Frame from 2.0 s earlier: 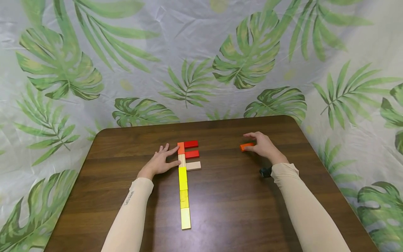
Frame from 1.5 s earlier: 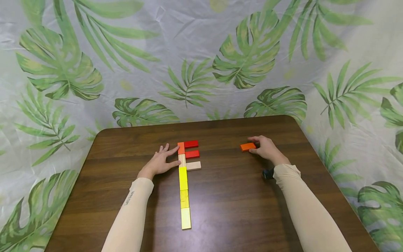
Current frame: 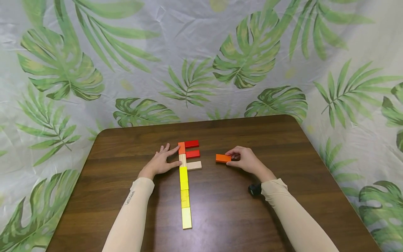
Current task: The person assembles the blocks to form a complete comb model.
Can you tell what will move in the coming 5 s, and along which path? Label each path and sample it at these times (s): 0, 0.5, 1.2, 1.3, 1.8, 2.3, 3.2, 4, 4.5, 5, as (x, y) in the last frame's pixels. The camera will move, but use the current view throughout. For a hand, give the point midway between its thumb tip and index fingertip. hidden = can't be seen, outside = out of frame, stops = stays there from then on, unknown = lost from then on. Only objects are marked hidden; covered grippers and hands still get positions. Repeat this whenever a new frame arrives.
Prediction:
orange block: (224, 159) (208, 169) (211, 169) (213, 169) (214, 168) hidden hidden hidden hidden hidden
right hand: (230, 159) (215, 170) (218, 169) (220, 169) (213, 166) (203, 166) stops

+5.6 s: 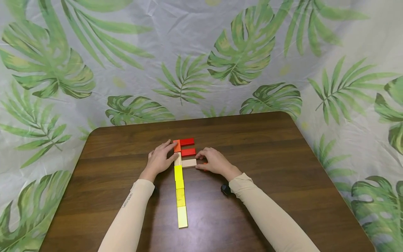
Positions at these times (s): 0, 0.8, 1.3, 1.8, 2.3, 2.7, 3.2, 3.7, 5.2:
left hand: (182, 148) (181, 150) (177, 155) (178, 156) (177, 157) (179, 167) stops
right hand: (200, 163) (200, 159) (199, 158) (200, 158) (211, 160) (218, 165) (219, 166) (212, 172) unknown

